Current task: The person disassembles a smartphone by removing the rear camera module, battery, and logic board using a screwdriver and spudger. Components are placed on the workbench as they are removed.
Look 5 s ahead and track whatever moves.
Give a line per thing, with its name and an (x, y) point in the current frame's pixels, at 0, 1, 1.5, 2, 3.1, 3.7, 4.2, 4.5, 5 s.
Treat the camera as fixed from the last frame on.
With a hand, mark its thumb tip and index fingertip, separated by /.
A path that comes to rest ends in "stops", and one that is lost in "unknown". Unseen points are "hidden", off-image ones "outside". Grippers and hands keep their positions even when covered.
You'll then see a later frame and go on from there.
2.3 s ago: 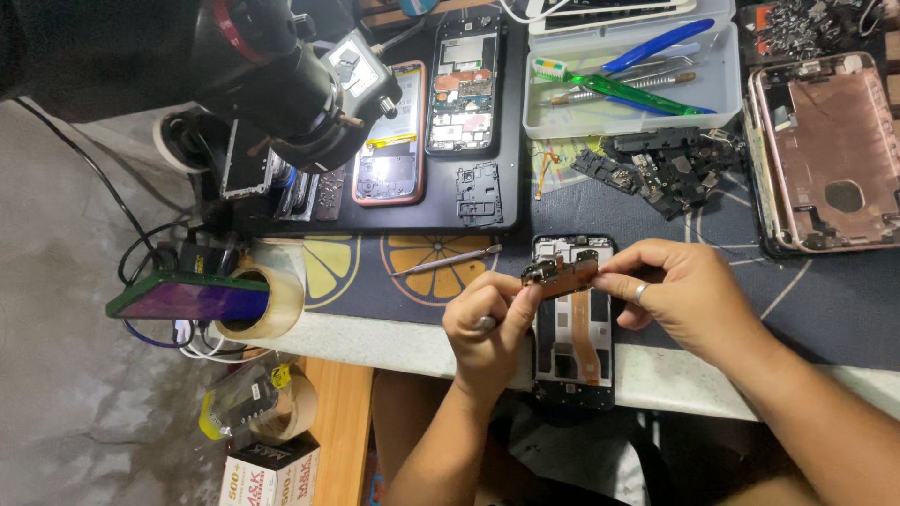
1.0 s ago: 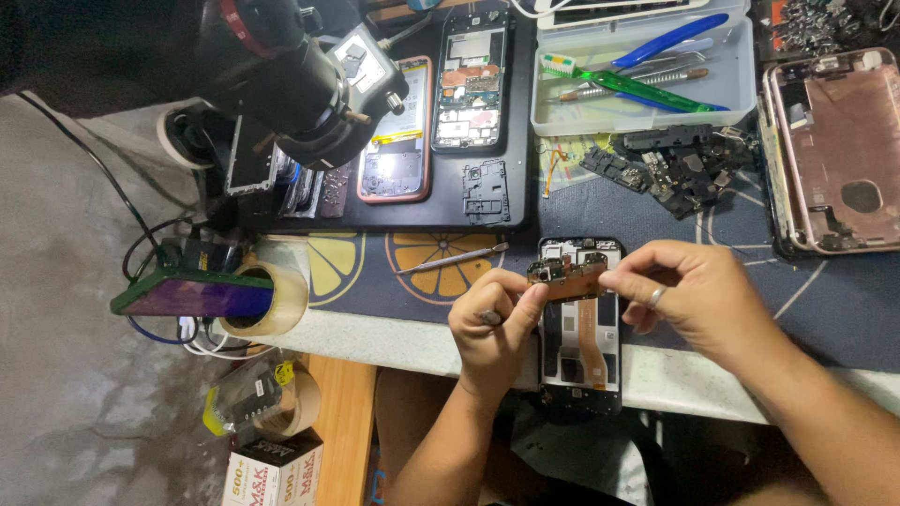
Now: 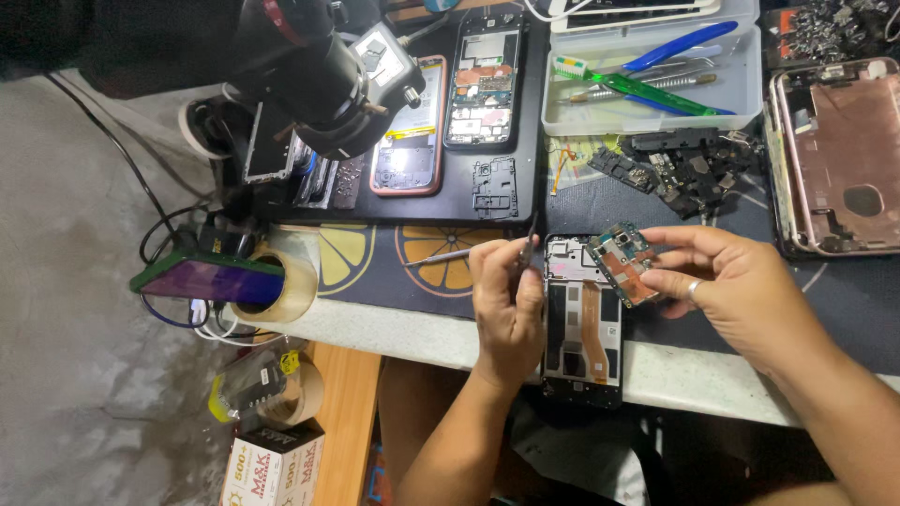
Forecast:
green logic board with copper shield: (626, 264) (637, 240) (654, 240) (664, 239) (658, 237) (657, 235) (656, 236) (656, 234) (666, 217)
metal spudger: (450, 256) (450, 256) (503, 245) (498, 269) (613, 294) (607, 291) (607, 289) (611, 289) (533, 274)
red-capped precision screwdriver: (527, 253) (478, 271) (466, 272) stops
left hand: (530, 268)/(528, 241) (461, 261)/(472, 237) (472, 256)/(473, 252) (476, 255)/(478, 249) (602, 322)/(607, 299) (599, 316)/(604, 288) (602, 314)/(608, 287) (603, 315)/(612, 288) (516, 296)/(524, 275)
right hand: (650, 275)/(641, 239) (648, 264)/(644, 248) (651, 263)/(650, 234) (656, 262)/(656, 230) (649, 258)/(651, 232) (648, 259)/(655, 228) (646, 257)/(653, 224) (647, 259)/(655, 227) (665, 245)/(665, 222)

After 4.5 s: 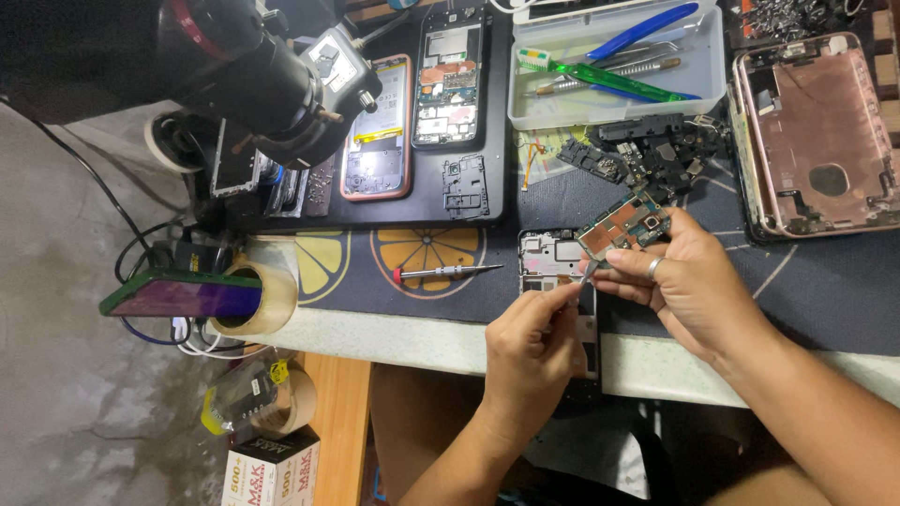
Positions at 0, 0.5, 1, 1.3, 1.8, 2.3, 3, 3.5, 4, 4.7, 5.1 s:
green logic board with copper shield: (623, 226) (629, 209) (543, 271) (523, 309) (524, 295) (530, 290) (532, 294) (525, 295) (512, 303) (530, 294) (536, 313)
metal spudger: (579, 285) (500, 274) (485, 277) (448, 295) stops
left hand: (572, 312)/(578, 284) (484, 297)/(491, 276) (476, 292)/(472, 265) (500, 314)/(507, 279) (502, 322)/(486, 270) (486, 294)/(480, 260) (490, 300)/(489, 274) (504, 313)/(491, 292) (491, 323)/(474, 322) (507, 314)/(482, 276) (525, 332)/(507, 273)
right hand: (616, 251)/(622, 219) (631, 237)/(631, 213) (577, 288)/(561, 262) (543, 311)/(526, 288) (554, 285)/(546, 245) (562, 296)/(550, 254) (566, 293)/(552, 263) (575, 299)/(563, 276) (564, 307)/(551, 293) (576, 284)/(572, 265) (571, 294)/(554, 285)

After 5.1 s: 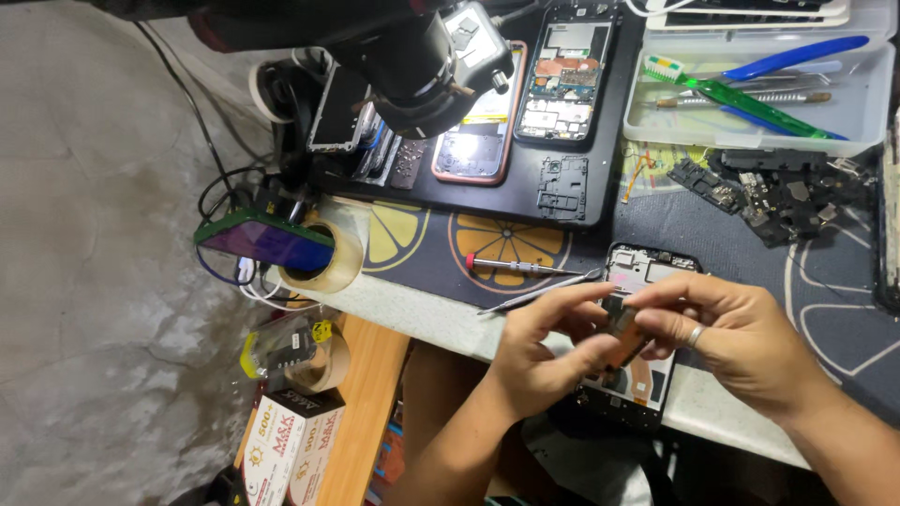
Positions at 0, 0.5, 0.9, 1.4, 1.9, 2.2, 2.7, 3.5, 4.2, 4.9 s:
green logic board with copper shield: (623, 330) (477, 220) (433, 148) (435, 151) (452, 152) (453, 155) (459, 152) stops
open phone frame with orange flex cable: (640, 344) (640, 344) (640, 344) (640, 344) (640, 344) (640, 344) (640, 344) (635, 339) (640, 318) (642, 324)
left hand: (610, 347)/(604, 283) (494, 231)/(472, 196) (425, 161)/(419, 142) (430, 162)/(403, 120) (434, 141)/(403, 108) (435, 149)/(417, 124) (440, 147)/(421, 131) (598, 304)/(582, 307) (593, 296)/(582, 300) (591, 300)/(582, 302)
right hand: (656, 318)/(637, 305) (671, 290)/(650, 276) (677, 287)/(656, 279) (707, 261)/(700, 247) (687, 270)/(681, 259) (698, 272)/(687, 247) (694, 279)/(683, 251) (668, 310)/(683, 316) (683, 291)/(679, 253) (696, 269)/(702, 241)

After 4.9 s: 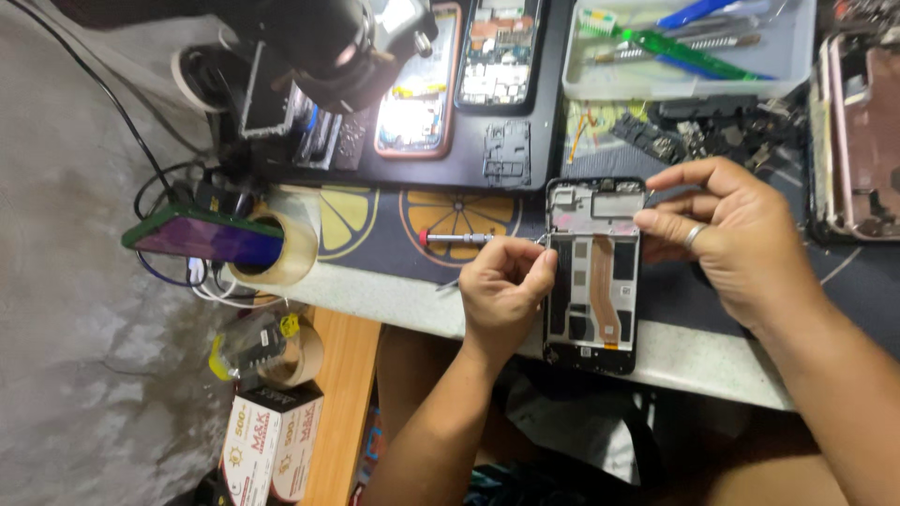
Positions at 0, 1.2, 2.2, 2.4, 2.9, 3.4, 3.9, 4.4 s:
green logic board with copper shield: (411, 124) (411, 124) (411, 124) (411, 124) (415, 117) (404, 115) (367, 148) (416, 124)
open phone frame with orange flex cable: (595, 274) (652, 194) (658, 225) (616, 249) (615, 203) (615, 184) (573, 133) (505, 107)
left hand: (551, 258)/(543, 260) (551, 264)/(550, 242) (518, 251)/(527, 228) (484, 202)/(491, 190) (410, 134)/(406, 92) (400, 123)/(397, 104) (351, 161)/(345, 146) (392, 128)/(411, 114)
right hand: (648, 216)/(653, 188) (739, 146)/(742, 135) (763, 139)/(711, 136) (677, 205)/(644, 197) (688, 193)/(668, 172) (687, 189)/(677, 162) (622, 161)/(634, 127) (533, 137)/(553, 105)

